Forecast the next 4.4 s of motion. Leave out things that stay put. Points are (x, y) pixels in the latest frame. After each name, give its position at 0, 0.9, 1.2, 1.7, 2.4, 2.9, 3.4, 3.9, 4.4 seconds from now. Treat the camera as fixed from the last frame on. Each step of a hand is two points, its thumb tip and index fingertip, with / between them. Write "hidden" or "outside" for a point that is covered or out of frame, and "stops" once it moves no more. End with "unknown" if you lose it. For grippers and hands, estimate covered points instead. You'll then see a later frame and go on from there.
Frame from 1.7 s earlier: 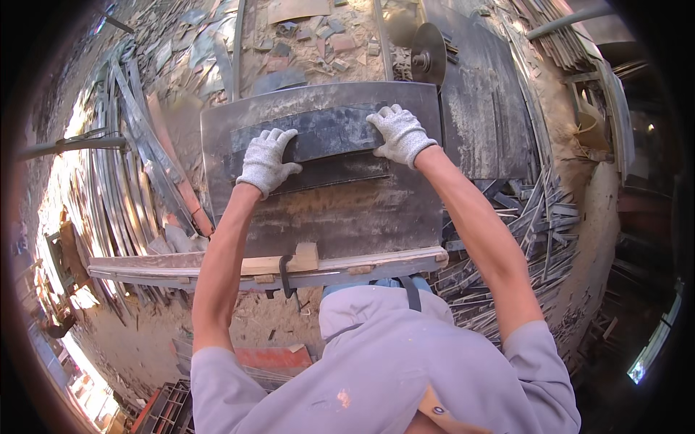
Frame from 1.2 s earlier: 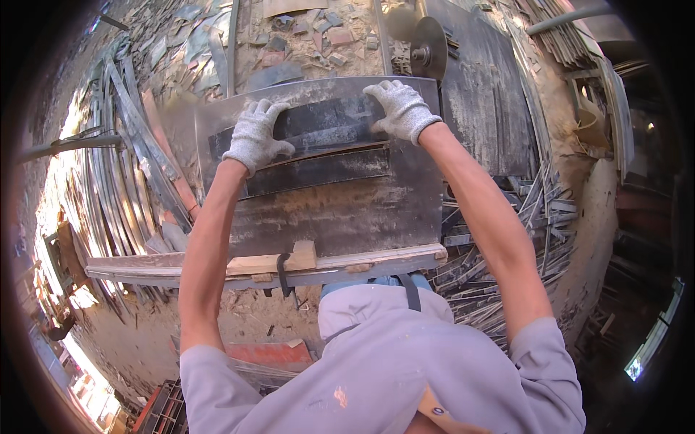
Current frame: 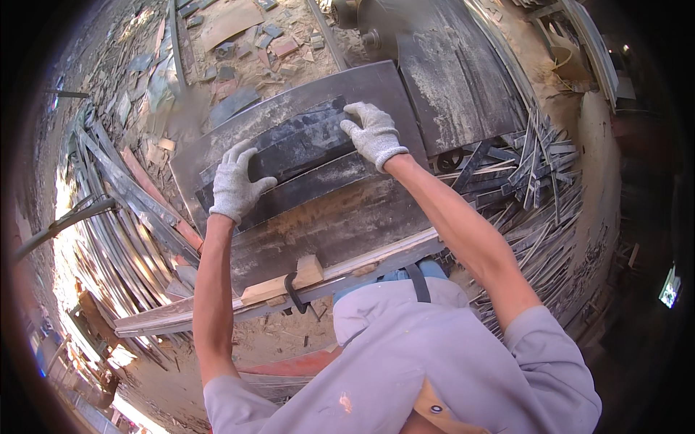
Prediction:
short black plywood strips: (301, 144) (270, 159) (257, 161) (252, 168) (255, 170) (251, 166) (251, 164) (229, 154) (267, 117)
left hand: (270, 181)/(253, 148) (248, 150)/(228, 143) (241, 148)/(222, 144) (241, 149)/(221, 146) (244, 150)/(221, 147) (241, 152)/(221, 148) (240, 153)/(219, 151) (218, 148)/(200, 147) (264, 108)/(256, 98)
right hand: (342, 123)/(347, 110) (362, 208)/(363, 190) (350, 206)/(347, 190) (350, 198)/(346, 181) (337, 170)/(334, 137) (332, 175)/(326, 135) (323, 147)/(323, 119) (333, 132)/(334, 124) (455, 260)/(442, 261)

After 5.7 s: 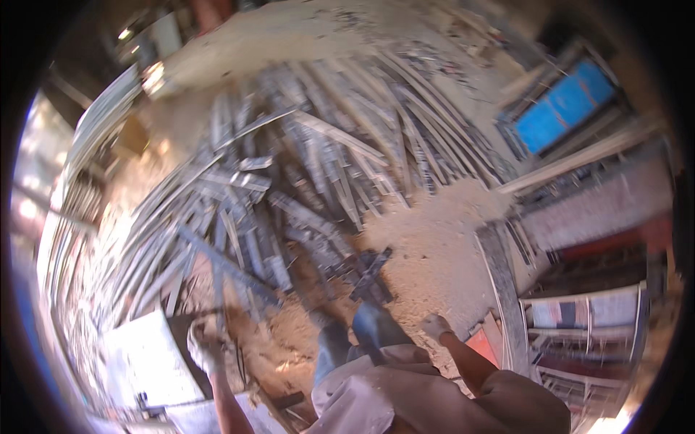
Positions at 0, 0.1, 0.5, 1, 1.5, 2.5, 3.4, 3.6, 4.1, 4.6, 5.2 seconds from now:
bundle of long black plywood strips with white marks: (233, 179) (233, 179) (233, 179) (233, 179) (233, 175) (233, 187) (218, 179) (218, 178) (223, 183) (263, 229) (211, 202)
left hand: (211, 336)/(196, 323) (198, 326)/(178, 314) (185, 316)/(164, 306) (161, 319)/(161, 313) (162, 321)/(160, 317) (162, 313)/(161, 309) (167, 325)/(162, 317) (169, 322)/(165, 315) (180, 290)/(166, 289) (269, 236)/(288, 236) (263, 241)/(256, 233)
right hand: (420, 322)/(422, 325) (424, 319)/(425, 323) (362, 252)/(371, 247) (236, 223)/(247, 199) (259, 190)/(263, 175) (266, 208)/(271, 183) (248, 192)/(254, 171) (247, 190)/(254, 169) (262, 201)/(267, 199) (292, 264)/(295, 269) (282, 294)/(281, 277)

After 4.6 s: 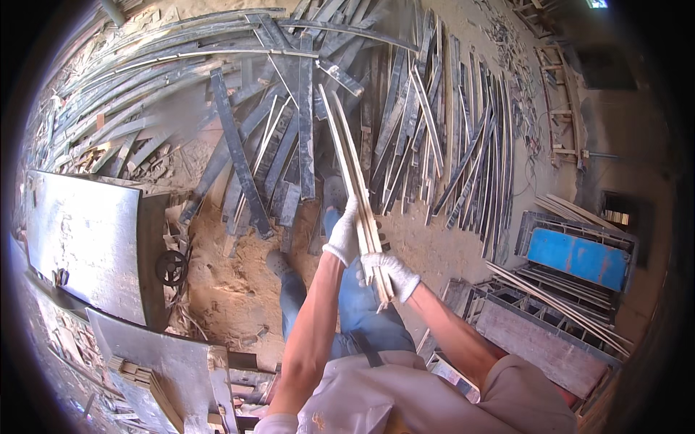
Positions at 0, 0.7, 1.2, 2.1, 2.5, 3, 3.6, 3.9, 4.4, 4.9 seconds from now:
bundle of long black plywood strips with white marks: (354, 190) (385, 154) (324, 110) (314, 315) (338, 296) (314, 297) (241, 269) (185, 307) (144, 398) (199, 422)
left hand: (355, 202)/(369, 212) (405, 256)/(384, 223) (392, 300)/(375, 225) (304, 263)/(317, 215) (274, 190)/(276, 186) (261, 198)/(264, 208) (305, 250)/(282, 246) (289, 322)/(256, 287) (183, 403)/(169, 378) (199, 396)/(205, 395)
right hand: (367, 255)/(359, 256) (390, 323)/(376, 285) (383, 352)/(376, 311) (426, 377)/(408, 330) (407, 350)/(378, 325) (386, 355)/(364, 322) (387, 372)/(365, 307) (388, 375)/(365, 326) (382, 383)/(339, 343) (329, 326)/(298, 306)

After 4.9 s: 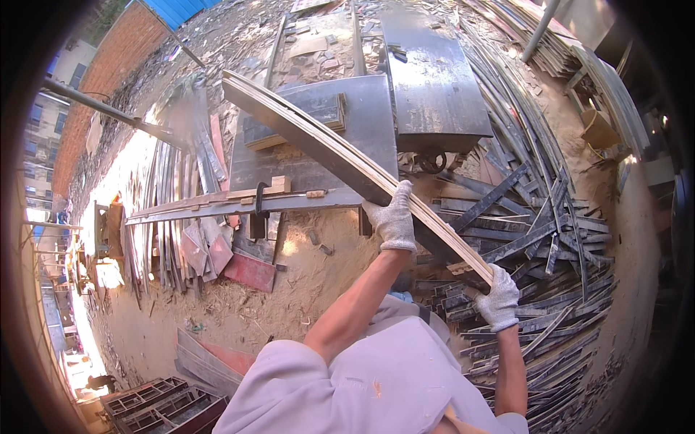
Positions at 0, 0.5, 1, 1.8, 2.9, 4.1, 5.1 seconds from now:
bundle of long black plywood strips with white marks: (353, 171) (323, 175) (324, 159) (317, 163) (319, 164) (327, 144) (327, 140)
left hand: (403, 182)/(377, 187) (336, 169)/(339, 169) (321, 170)/(312, 141) (318, 174)/(319, 154) (319, 176)/(318, 159) (319, 154)/(321, 141) (328, 150)/(319, 136)
right hand: (468, 292)/(491, 264) (449, 210)/(453, 197) (374, 163)/(374, 158) (393, 176)/(406, 156) (362, 164)/(362, 158) (368, 147)/(368, 139) (366, 143)/(365, 134)

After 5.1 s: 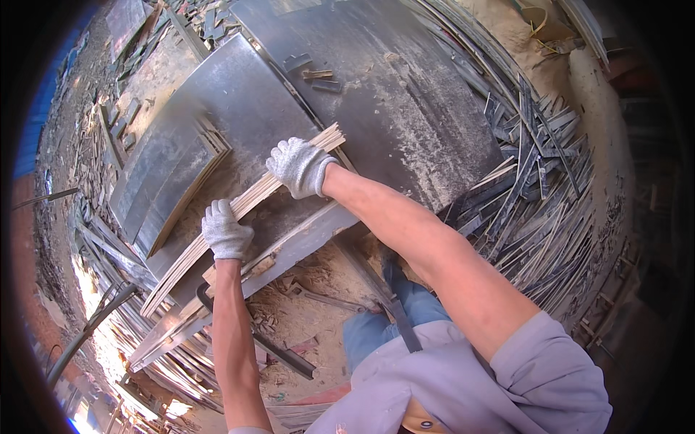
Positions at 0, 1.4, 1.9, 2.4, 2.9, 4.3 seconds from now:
bundle of long black plywood strips with white marks: (241, 206) (222, 208) (215, 238) (225, 242) (179, 86) (342, 170)
left hand: (251, 213)/(229, 205) (247, 197)/(230, 189) (255, 209)/(242, 198) (228, 217)/(240, 211) (203, 156)/(218, 120) (276, 215)/(262, 203)
right hand: (288, 179)/(280, 168) (292, 163)/(283, 147) (301, 168)/(288, 157) (342, 178)/(317, 154) outside (426, 103)/(409, 115)

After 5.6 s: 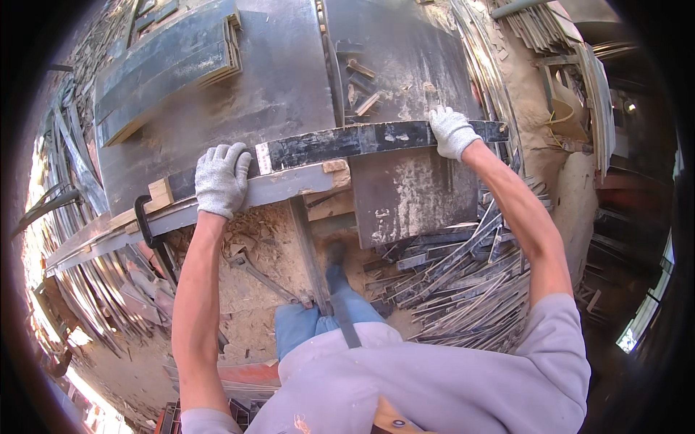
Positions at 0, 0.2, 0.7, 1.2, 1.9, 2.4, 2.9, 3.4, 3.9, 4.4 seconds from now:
bundle of long black plywood strips with white marks: (339, 142) (338, 142) (334, 141) (255, 149) (217, 204) (179, 175) (173, 196) stops
bundle of short black plywood offcuts: hidden hidden hidden (420, 175) (431, 277) (425, 295) (402, 309) (404, 316) (463, 313) (458, 335)
single short plywood strip: hidden hidden hidden hidden hidden hidden hidden hidden (363, 304) (315, 298)
left hand: (246, 156)/(241, 148) (246, 155)/(241, 147) (244, 152)/(238, 146) (255, 145)/(241, 136) (216, 216)/(208, 194) (172, 181)/(164, 162) (401, 279)/(401, 261) (397, 286)/(402, 271) (353, 266)/(357, 251) (291, 255)/(299, 236)
right hand: (443, 137)/(435, 121) (443, 134)/(434, 119) (440, 130)/(432, 115) (446, 202)/(451, 181) (433, 307)/(450, 286) (428, 335)/(428, 297) (402, 337)/(392, 297) (414, 347)/(405, 307) (469, 342)/(448, 316) (466, 362)/(474, 339)

